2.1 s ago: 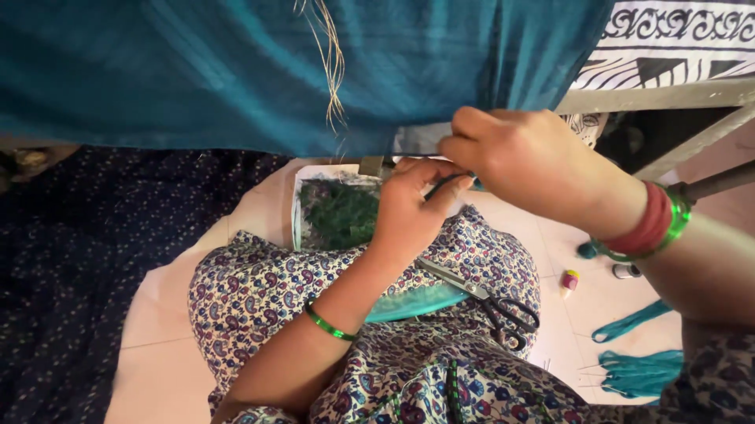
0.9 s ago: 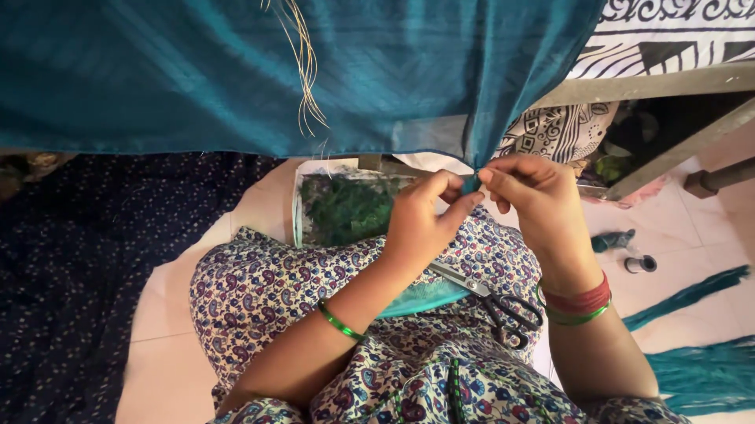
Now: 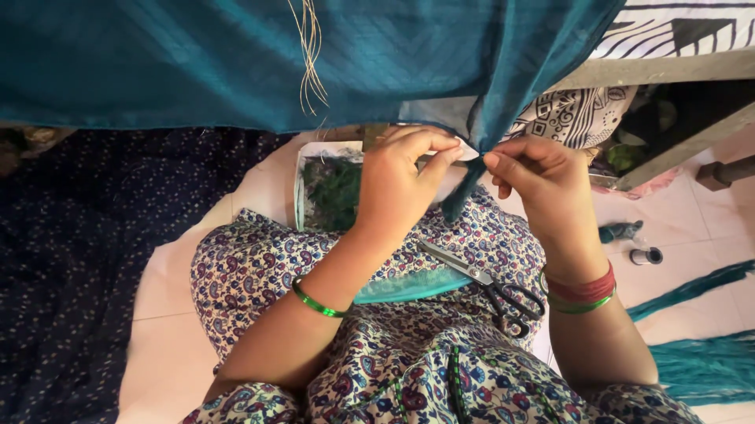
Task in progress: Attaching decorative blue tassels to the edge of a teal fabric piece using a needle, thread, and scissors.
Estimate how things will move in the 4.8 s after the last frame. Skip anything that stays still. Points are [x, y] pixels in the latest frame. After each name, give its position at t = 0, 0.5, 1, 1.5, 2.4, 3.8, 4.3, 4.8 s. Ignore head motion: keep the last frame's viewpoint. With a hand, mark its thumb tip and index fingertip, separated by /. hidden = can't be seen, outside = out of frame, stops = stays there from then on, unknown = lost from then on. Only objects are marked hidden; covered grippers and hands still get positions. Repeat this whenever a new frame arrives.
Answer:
teal thread bundle with needle: [462, 192] [459, 183] [460, 188] [460, 193] hidden [491, 171] [480, 169] [472, 203]
left hand: [457, 155]/[454, 147] [480, 176]/[474, 173] [489, 178]/[489, 167] [470, 168]/[468, 166] [474, 161]/[470, 158] [475, 189]/[480, 184] [489, 197]/[487, 181] [475, 175]/[509, 139]
right hand: [490, 159]/[491, 157] [491, 157]/[494, 158] [518, 184]/[505, 176] [494, 171]/[480, 152] [492, 153]/[492, 147] [514, 141]/[514, 144] [496, 181]/[492, 176] [503, 178]/[500, 175]

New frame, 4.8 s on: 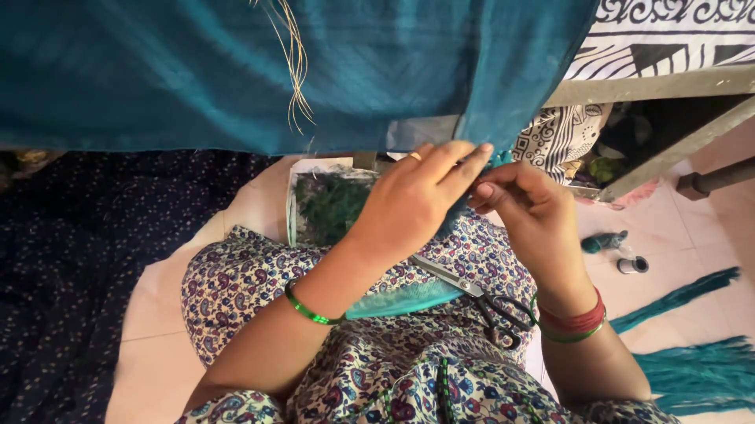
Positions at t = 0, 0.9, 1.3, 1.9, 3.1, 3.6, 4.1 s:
teal thread bundle with needle: [455, 212] [434, 202] [437, 180] hidden [438, 195] [446, 200] [455, 205]
teal fabric with tassels: [313, 73] [309, 82] [304, 68] [309, 70] [309, 71] [311, 63] [325, 59]
left hand: [456, 185]/[487, 149] [432, 178]/[437, 159] [440, 160]/[429, 161] [440, 163]/[432, 166] [449, 168]/[447, 165] [462, 173]/[451, 167] [470, 178]/[466, 173]
right hand: [485, 187]/[482, 184] [465, 168]/[468, 165] [473, 172]/[458, 161] [473, 167]/[469, 160] [463, 169]/[463, 158] [481, 170]/[481, 157] [513, 165]/[521, 152]

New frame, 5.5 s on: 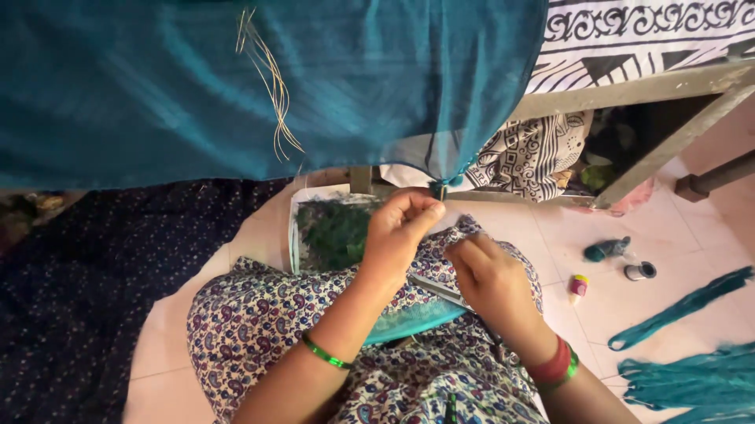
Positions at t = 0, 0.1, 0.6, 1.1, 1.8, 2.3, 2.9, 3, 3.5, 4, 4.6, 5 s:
black-handled scissors: [460, 299] [460, 299] [483, 333] [513, 318] [504, 275] [545, 257] [506, 220] [495, 216] [486, 214] [509, 301] [477, 301] [477, 301]
teal thread bundle with needle: [438, 194] [432, 196] [423, 213] [413, 230] [416, 221] [408, 207] [418, 224] [414, 225] [419, 219] [374, 276] [406, 284] [379, 235]
teal fabric with tassels: [283, 88] [284, 86] [283, 108] [282, 103] [281, 98] [277, 97] [280, 100] [281, 99] [291, 83] stops
left hand: [439, 209]/[436, 210] [435, 207]/[432, 207] [419, 179]/[417, 179] [413, 181]/[411, 186] [412, 181]/[410, 183] [435, 158]/[432, 158] [424, 184]/[432, 181] [425, 185]/[435, 185] [427, 188]/[436, 187] [374, 295]/[382, 305] [402, 270]/[415, 278] [324, 234]/[333, 230]
right hand: [457, 259]/[453, 256] [472, 286]/[471, 282] [516, 387]/[523, 366] [523, 362]/[530, 350] [520, 312]/[532, 309] [556, 300]/[582, 289] [534, 267]/[573, 235] [525, 260]/[559, 222] [516, 253]/[548, 225] [531, 340]/[533, 322] [395, 307]/[388, 287] [457, 238]/[442, 228]

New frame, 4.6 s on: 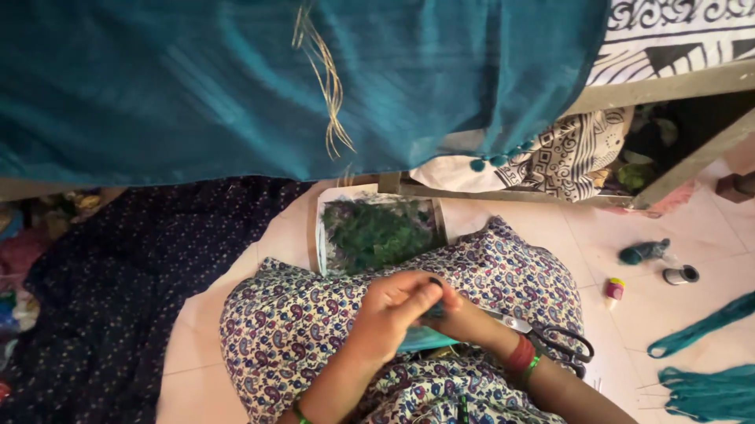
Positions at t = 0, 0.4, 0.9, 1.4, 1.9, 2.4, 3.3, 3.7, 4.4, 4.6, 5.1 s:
teal thread bundle with needle: [434, 300] [406, 250] [461, 224] [497, 266] [562, 275] [574, 278] [544, 286] [534, 288] [511, 281] [490, 253] hidden
teal fabric with tassels: [316, 88] [316, 88] [316, 88] [316, 88] [320, 111] [315, 108] [321, 111] [312, 104] [315, 103] [310, 100] [321, 121]
left hand: [432, 290]/[446, 298] [351, 251]/[360, 246] [431, 277]/[426, 263] [428, 297]/[415, 295] [471, 204]/[476, 200] [477, 199]/[479, 200] [456, 166]/[479, 174] [486, 188]/[492, 193] [466, 178]/[473, 194] [441, 180]/[457, 191] [452, 213]/[458, 216]
right hand: [422, 321]/[415, 301] [487, 252]/[470, 241] [463, 244]/[456, 234] [633, 206]/[625, 204] [621, 244]/[615, 241] [614, 251]/[607, 245] [588, 259]/[582, 251] [571, 262]/[566, 254] [507, 247]/[513, 241] [479, 207]/[479, 210] [475, 211]/[469, 211]

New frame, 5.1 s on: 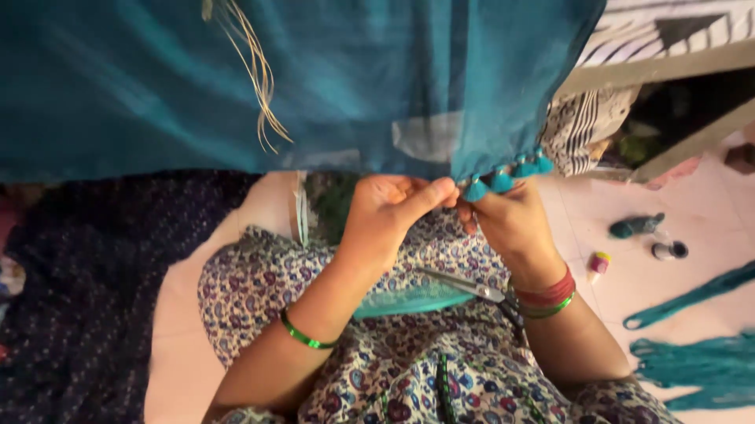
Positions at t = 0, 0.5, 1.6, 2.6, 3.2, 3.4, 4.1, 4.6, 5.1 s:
teal thread bundle with needle: hidden hidden [439, 219] hidden hidden [450, 211] [457, 214] [605, 146] [557, 250]
teal fabric with tassels: [304, 87] [303, 98] [299, 89] [296, 78] [299, 77] [301, 71] [298, 73] [305, 76] [314, 80]
left hand: [442, 191]/[449, 194] [442, 195]/[451, 199] [457, 158]/[464, 163] [442, 168]/[458, 201] [466, 188]/[477, 189] [458, 174]/[472, 188] [451, 164]/[466, 174] [450, 169]/[463, 194] [458, 197]/[471, 178]
right hand: [468, 188]/[461, 188] [470, 190]/[466, 196] [467, 202]/[451, 200] [461, 196]/[473, 187] [487, 178]/[489, 176] [483, 181]/[489, 179] [532, 147]/[544, 145] unknown

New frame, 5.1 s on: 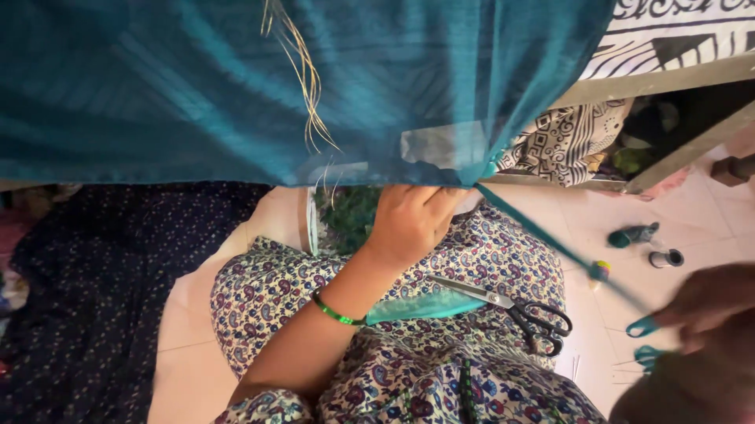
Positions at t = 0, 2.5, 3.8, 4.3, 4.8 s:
turquoise plastic comb: [425, 306] [425, 306] [425, 306] [425, 306] [396, 312]
teal thread bundle with needle: [554, 244] [445, 198] [449, 204] [449, 221] [434, 192]
teal fabric with tassels: [316, 92] [320, 90] [302, 97] [310, 129] [307, 131]
left hand: [457, 198]/[469, 179] [456, 168]/[438, 195] [451, 190]/[455, 185] [456, 176]/[459, 188] [447, 165]/[454, 170]

